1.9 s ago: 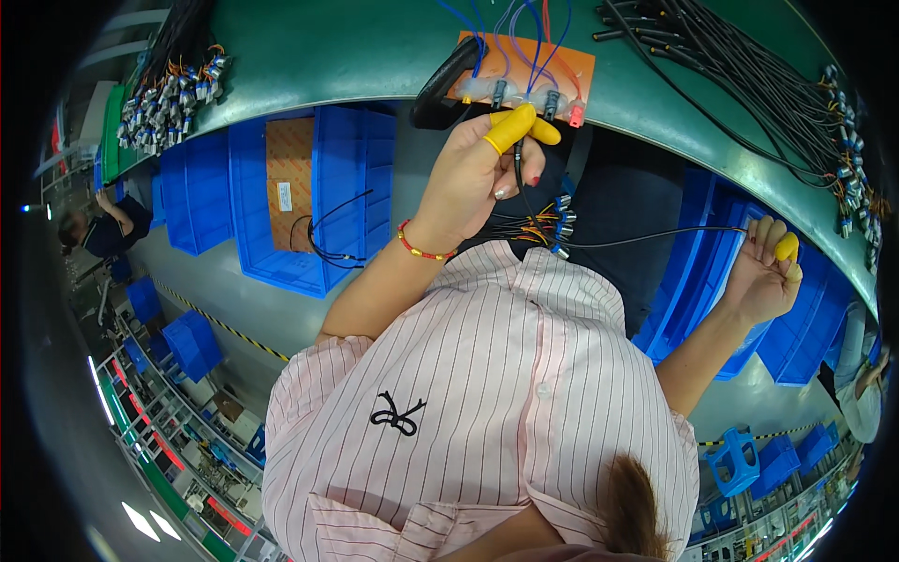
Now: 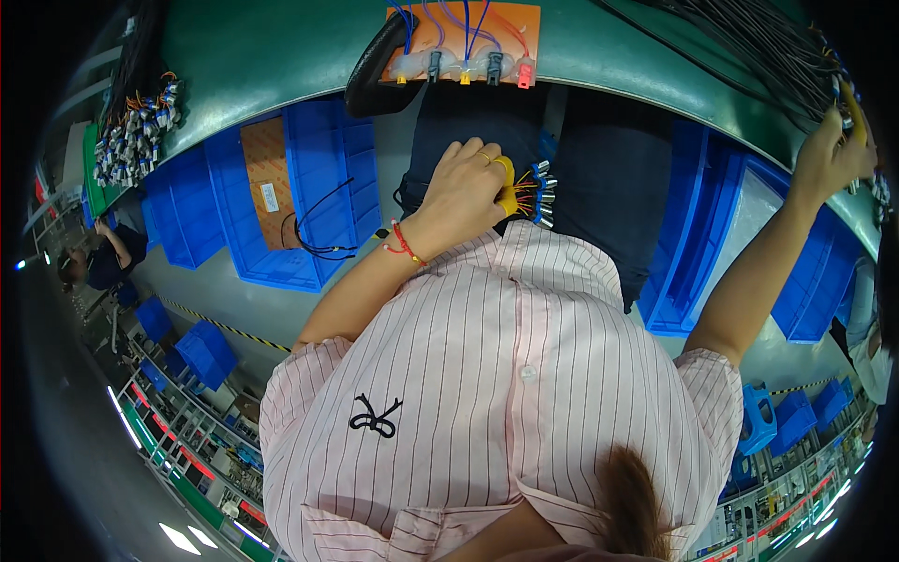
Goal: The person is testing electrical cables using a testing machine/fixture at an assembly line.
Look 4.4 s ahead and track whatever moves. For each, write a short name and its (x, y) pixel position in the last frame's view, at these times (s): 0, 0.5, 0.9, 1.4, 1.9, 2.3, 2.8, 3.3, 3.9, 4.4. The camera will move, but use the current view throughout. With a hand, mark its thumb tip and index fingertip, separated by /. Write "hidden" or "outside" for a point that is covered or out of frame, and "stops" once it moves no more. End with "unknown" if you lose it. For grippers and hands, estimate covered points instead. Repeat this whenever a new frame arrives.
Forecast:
black cable with metal connector: hidden (521, 201) (605, 144) (613, 169) (596, 203) (583, 196) (590, 241) (568, 201) (531, 234) (565, 217)
left hand: (496, 193)/(502, 183) (507, 196)/(509, 183) (469, 169)/(484, 153) (446, 122)/(484, 100) (458, 113)/(499, 110) (463, 114)/(495, 115) (480, 117)/(492, 114) (477, 109)/(485, 106) (454, 105)/(483, 104) (456, 85)/(500, 106)
right hand: (831, 114)/(839, 99) (535, 199)/(535, 182) (811, 199)/(802, 181) (803, 247)/(803, 238) (801, 229)/(790, 231) (803, 255)/(782, 256) (802, 521)/(773, 521) (774, 333)/(750, 332) (746, 228)/(709, 238) (776, 228)/(738, 241)

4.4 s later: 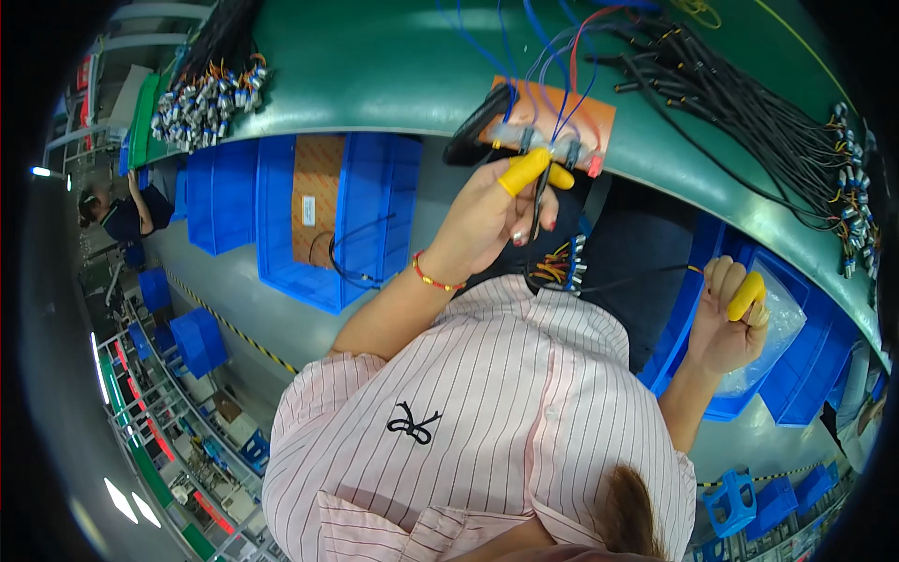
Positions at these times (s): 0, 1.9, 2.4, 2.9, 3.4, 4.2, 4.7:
black cable with metal connector: (597, 287) hidden (721, 195) stops
black cable with metal connector: hidden hidden (543, 244) (640, 225) (618, 306) (602, 310) (607, 302)
left hand: (536, 159)/(565, 184) (531, 262)/(535, 251) (539, 248)/(549, 241) (487, 178)/(520, 166) (521, 193)/(555, 187) (526, 176)/(549, 173) (533, 158)/(564, 178)

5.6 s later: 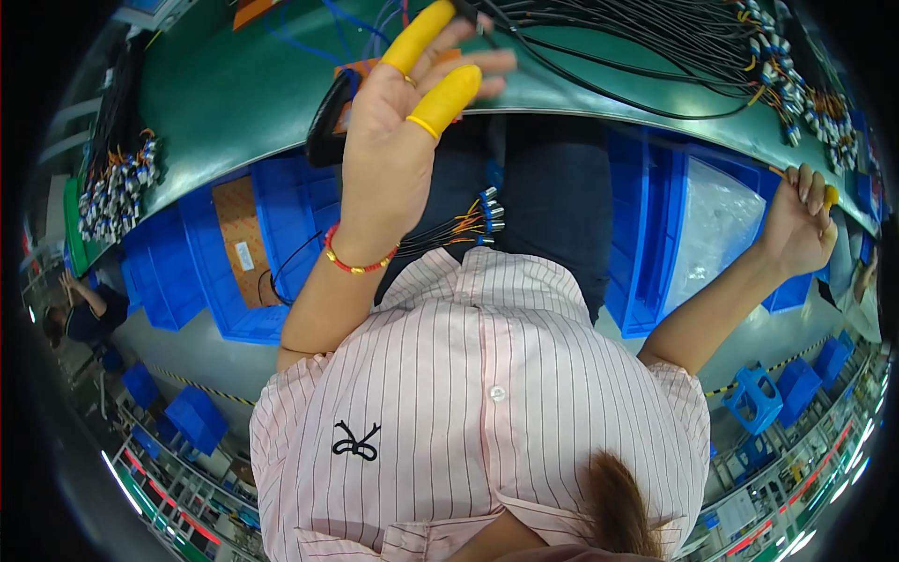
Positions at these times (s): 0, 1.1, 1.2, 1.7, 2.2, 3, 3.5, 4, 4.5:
black cable with metal connector: (639, 133) (633, 95) (624, 96) stops
black cable with metal connector: hidden (455, 214) (451, 211) (540, 129) (541, 149) (519, 212) (516, 217) (521, 216) (527, 221)
left hand: (469, 69)/(468, 18) (452, 226)/(458, 211) (464, 224)/(468, 210) (419, 192)/(429, 169) (386, 160)/(415, 133) (409, 150)/(435, 146) (400, 142)/(427, 139) (394, 131)/(426, 129) (401, 129)/(441, 140)
right hand: (821, 224)/(824, 207) (756, 69)/(760, 47) (699, 105)/(704, 72) (748, 163)/(736, 132) (772, 217)/(770, 209) (715, 171)/(701, 176) (712, 170)/(695, 177) (709, 168)/(694, 176) (724, 180)/(710, 192)

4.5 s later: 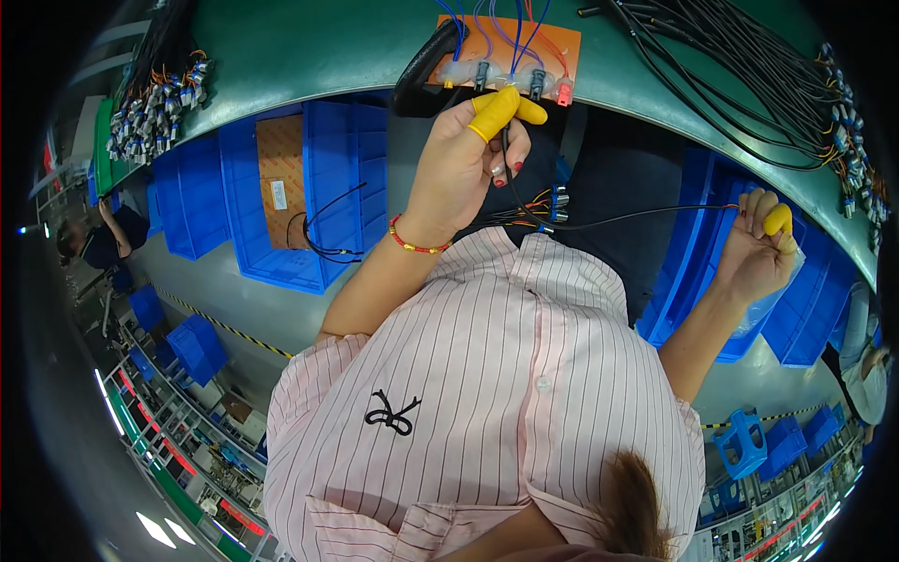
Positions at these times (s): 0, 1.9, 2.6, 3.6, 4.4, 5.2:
black cable with metal connector: (604, 222) hidden (701, 120) stops
black cable with metal connector: hidden (520, 190) (634, 158) (619, 219) (611, 233) (611, 220)
left hand: (502, 96)/(539, 118) (537, 201)/(539, 192) (494, 159)/(502, 141) (492, 128)/(523, 121) (489, 116)/(523, 113) (497, 95)/(533, 114)

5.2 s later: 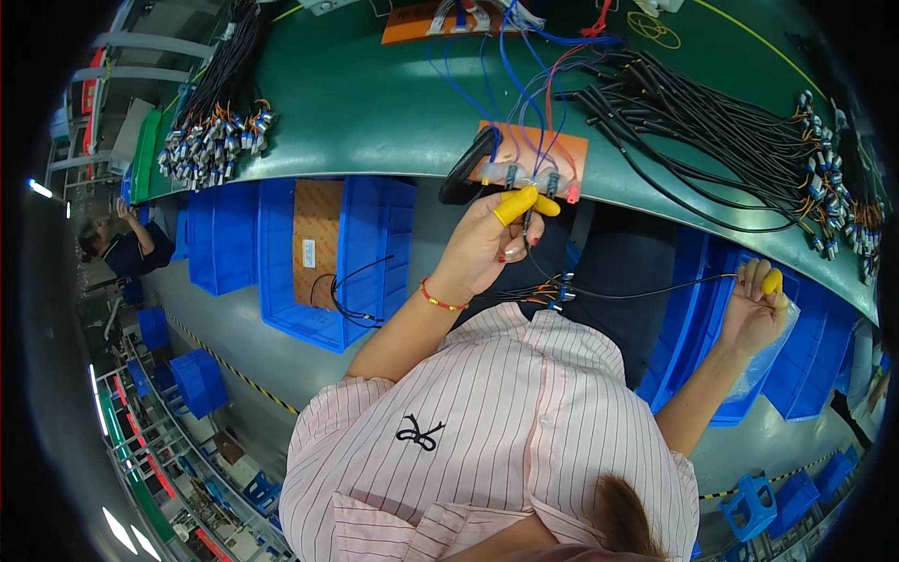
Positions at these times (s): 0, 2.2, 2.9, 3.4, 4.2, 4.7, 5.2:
black cable with metal connector: (611, 296) (711, 202) (711, 202) hidden hidden hidden hidden
black cable with metal connector: hidden (539, 281) (622, 253) (594, 286) (588, 292) (581, 298) (593, 305)
left hand: (520, 191)/(548, 208) (556, 291)/(558, 284) (502, 253)/(512, 238) (485, 217)/(514, 195) (520, 213)/(542, 221) (519, 205)/(544, 208) (523, 195)/(544, 217)

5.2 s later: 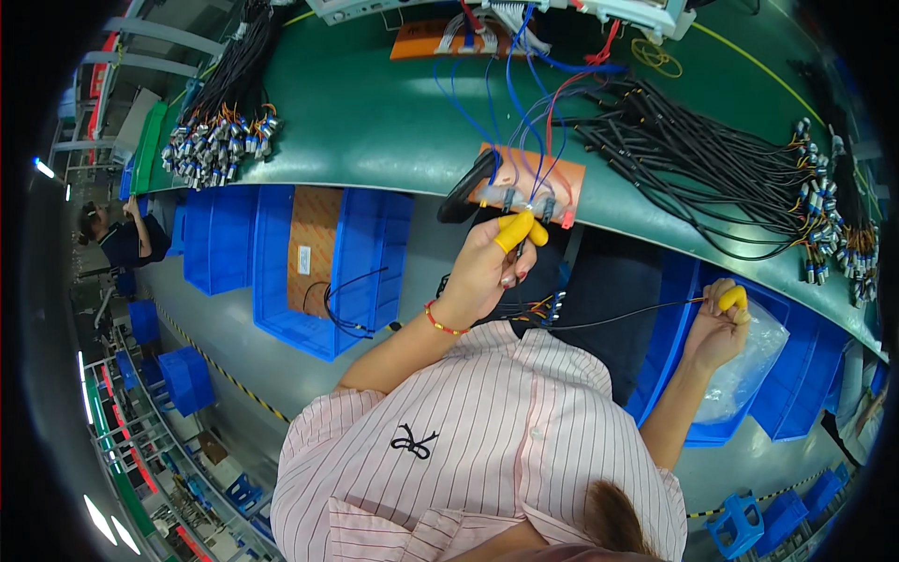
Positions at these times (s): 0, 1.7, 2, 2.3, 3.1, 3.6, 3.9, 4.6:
black cable with metal connector: (583, 326) (684, 219) (710, 224) (710, 224) (710, 224) hidden hidden hidden
black cable with metal connector: hidden hidden (522, 305) (561, 297) (656, 276) (598, 311) (589, 317) (586, 330)
left hand: (519, 217)/(539, 239) (539, 311)/(538, 303) (543, 318)/(546, 314) (560, 292)/(572, 282) (483, 236)/(516, 216) (508, 241)/(538, 236) (514, 235)/(539, 235) (509, 223)/(532, 225)
right hand: (742, 305)/(726, 314) (817, 214)/(812, 196) (726, 260)/(730, 238) (602, 303)/(602, 277) (811, 349)/(806, 341) (774, 309)/(765, 310) (764, 303)/(754, 301) (764, 300)/(749, 276)

